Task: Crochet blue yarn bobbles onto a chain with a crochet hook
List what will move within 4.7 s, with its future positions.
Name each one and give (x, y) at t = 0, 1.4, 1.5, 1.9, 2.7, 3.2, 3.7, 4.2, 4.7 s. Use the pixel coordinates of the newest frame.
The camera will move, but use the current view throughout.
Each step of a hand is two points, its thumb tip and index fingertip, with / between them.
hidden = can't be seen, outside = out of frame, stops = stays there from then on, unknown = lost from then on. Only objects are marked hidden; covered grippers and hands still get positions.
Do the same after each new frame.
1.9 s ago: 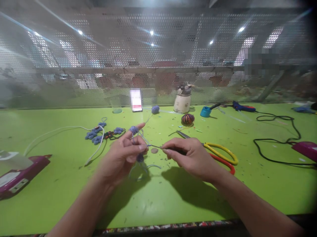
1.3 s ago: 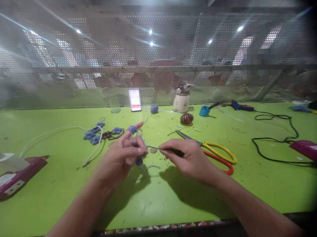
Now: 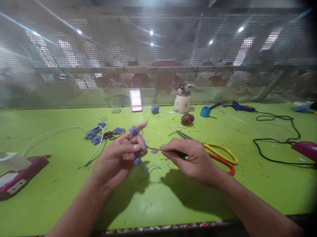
thin crochet hook with dark handle: (162, 150) (161, 149) (161, 148) (160, 152) (165, 141) (167, 142) (169, 150) (169, 153) (170, 144)
blue yarn crochet bobble piece: (138, 158) (140, 159) (141, 160) (149, 159) (154, 149) (154, 151) (159, 158) (158, 157) (157, 155)
left hand: (144, 147)/(145, 125) (149, 147)/(151, 132) (151, 148)/(152, 134) (159, 155)/(148, 121) (161, 153)/(152, 127) (156, 152)/(155, 130) (157, 157)/(159, 132) (160, 158)/(161, 137) (158, 157)/(156, 128)
right hand: (166, 153)/(160, 156) (164, 152)/(162, 155) (164, 150)/(162, 153) (160, 155)/(151, 145) (165, 143)/(160, 136) (169, 146)/(162, 141) (172, 153)/(161, 149) (171, 158)/(159, 154) (168, 149)/(159, 143)

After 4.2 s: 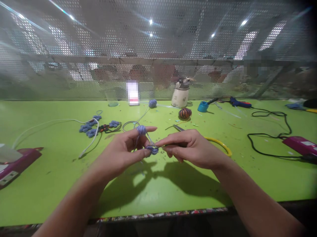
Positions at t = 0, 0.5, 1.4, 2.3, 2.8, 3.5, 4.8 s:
thin crochet hook with dark handle: (164, 145) (165, 137) (162, 144) (157, 147) (156, 148) (156, 140) (160, 142)
blue yarn crochet bobble piece: (153, 149) (152, 147) (150, 148) (148, 150) (149, 150) (150, 142) (147, 140)
left hand: (155, 150)/(156, 129) (153, 149)/(152, 121) (151, 144)/(151, 126) (149, 145)/(151, 129) (151, 145)/(152, 130) (152, 140)/(148, 120) (152, 140)/(151, 126)
right hand: (166, 150)/(154, 146) (163, 141)/(155, 136) (168, 146)/(154, 145) (169, 148)/(155, 149) (173, 151)/(154, 149) (155, 141)/(150, 138) (161, 147)/(148, 141)

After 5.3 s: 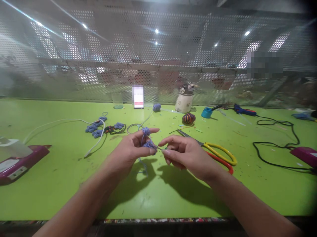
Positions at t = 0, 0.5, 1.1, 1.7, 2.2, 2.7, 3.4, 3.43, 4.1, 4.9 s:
blue yarn crochet bobble piece: (151, 147) (150, 150) (150, 154) (149, 148) (149, 146) (151, 144) (153, 147) (153, 147) (149, 151) (153, 145)
left hand: (159, 150)/(159, 131) (159, 155)/(159, 129) (156, 159)/(162, 129) (160, 154)/(161, 135) (160, 149)/(159, 126) (159, 145)/(158, 124) (159, 144)/(156, 128) (159, 144)/(157, 128) (151, 145)/(154, 131) (157, 146)/(162, 128)
right hand: (161, 151)/(158, 148) (167, 152)/(165, 154) (173, 154)/(171, 156) (166, 153)/(167, 155) (163, 149)/(165, 153) (159, 146)/(164, 151) (159, 146)/(162, 150) (160, 147)/(163, 151) (170, 152)/(168, 154) (163, 146)/(164, 151)

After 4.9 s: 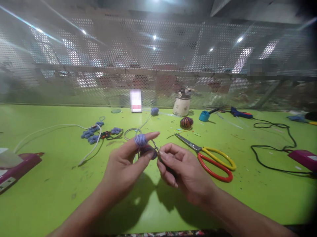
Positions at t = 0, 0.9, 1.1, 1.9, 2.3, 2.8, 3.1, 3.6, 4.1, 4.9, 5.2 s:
blue yarn crochet bobble piece: (150, 153) (145, 158) (145, 157) (143, 156) (154, 162) (153, 157) (150, 159) (151, 162) (154, 158) (151, 162) (151, 158)
left hand: (154, 153)/(159, 134) (148, 150)/(150, 136) (148, 151)/(151, 137) (142, 150)/(146, 141) (158, 157)/(155, 133) (157, 152)/(141, 118) (152, 154)/(140, 124) (156, 158)/(153, 129) (157, 154)/(138, 119) (155, 157)/(154, 128) (156, 158)/(159, 127)

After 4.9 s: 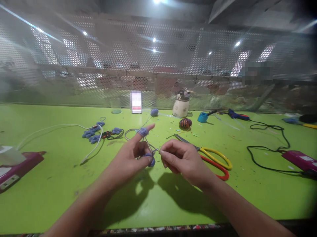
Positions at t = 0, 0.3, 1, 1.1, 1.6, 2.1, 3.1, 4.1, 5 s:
thin crochet hook with dark handle: (159, 151) (161, 151) (160, 153) (160, 152) (162, 147) (162, 153) (161, 146) (161, 148) (162, 145)
blue yarn crochet bobble piece: (151, 161) (151, 157) (144, 155) (150, 160) (155, 158) (138, 150) (149, 158) (152, 164) (155, 159)
left hand: (155, 156)/(154, 128) (156, 157)/(159, 128) (148, 149)/(151, 131) (154, 155)/(159, 134) (158, 154)/(148, 121) (138, 144)/(144, 123) (151, 154)/(153, 125) (157, 160)/(159, 131) (161, 160)/(157, 129)
right hand: (159, 153)/(162, 157) (160, 146)/(162, 153) (162, 155)/(163, 160) (161, 153)/(163, 157) (162, 146)/(164, 151) (164, 157)/(163, 160) (162, 148)/(164, 152) (162, 149)/(164, 154) (162, 149)/(157, 143)

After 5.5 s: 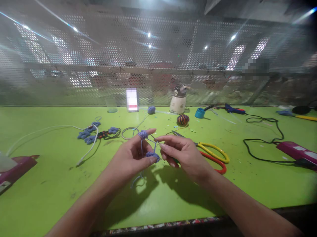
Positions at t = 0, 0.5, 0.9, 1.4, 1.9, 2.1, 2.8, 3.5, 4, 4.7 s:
thin crochet hook with dark handle: (159, 144) (158, 144) (157, 147) (156, 148) (158, 147) (158, 147) (157, 147) stops
blue yarn crochet bobble piece: (153, 157) (150, 156) (145, 157) (140, 156) stops
left hand: (159, 156)/(156, 131) (155, 148)/(154, 134) (152, 146)/(150, 134) (149, 143)/(143, 123) (147, 141)/(143, 126) (147, 141)/(143, 127) (148, 141)/(142, 126) (149, 146)/(148, 135) (148, 147)/(148, 137) (150, 144)/(145, 133)
right hand: (160, 146)/(154, 141) (158, 148)/(151, 143) (157, 149)/(149, 144) (159, 152)/(158, 154) (160, 150)/(157, 153) (162, 151)/(157, 152) (169, 153)/(157, 153) (169, 154)/(160, 152) (170, 154)/(160, 156) (167, 152)/(157, 149)

